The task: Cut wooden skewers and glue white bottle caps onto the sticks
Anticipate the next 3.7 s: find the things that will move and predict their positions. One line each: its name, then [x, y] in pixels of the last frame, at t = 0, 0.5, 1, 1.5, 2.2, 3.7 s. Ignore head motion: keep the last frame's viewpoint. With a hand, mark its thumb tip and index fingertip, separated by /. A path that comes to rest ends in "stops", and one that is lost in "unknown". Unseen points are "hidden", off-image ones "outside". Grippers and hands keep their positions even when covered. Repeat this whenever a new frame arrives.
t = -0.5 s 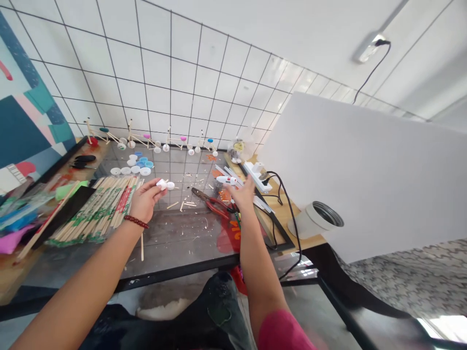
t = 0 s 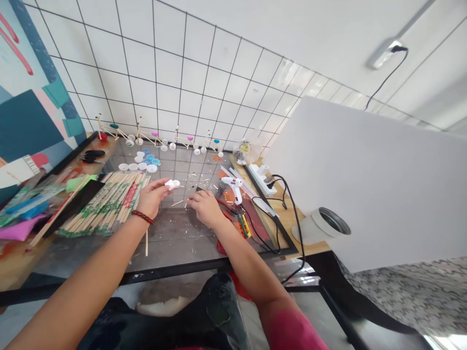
white bottle cap: [170, 184] [175, 187] [179, 190] [184, 193] [185, 195] [183, 199]
left hand: [173, 186]/[169, 182] [179, 190]/[174, 184] [182, 191]/[177, 187] [187, 196]/[183, 188] [187, 196]/[184, 190] [186, 201]/[184, 194]
right hand: [193, 206]/[185, 204] [192, 206]/[189, 204] stops

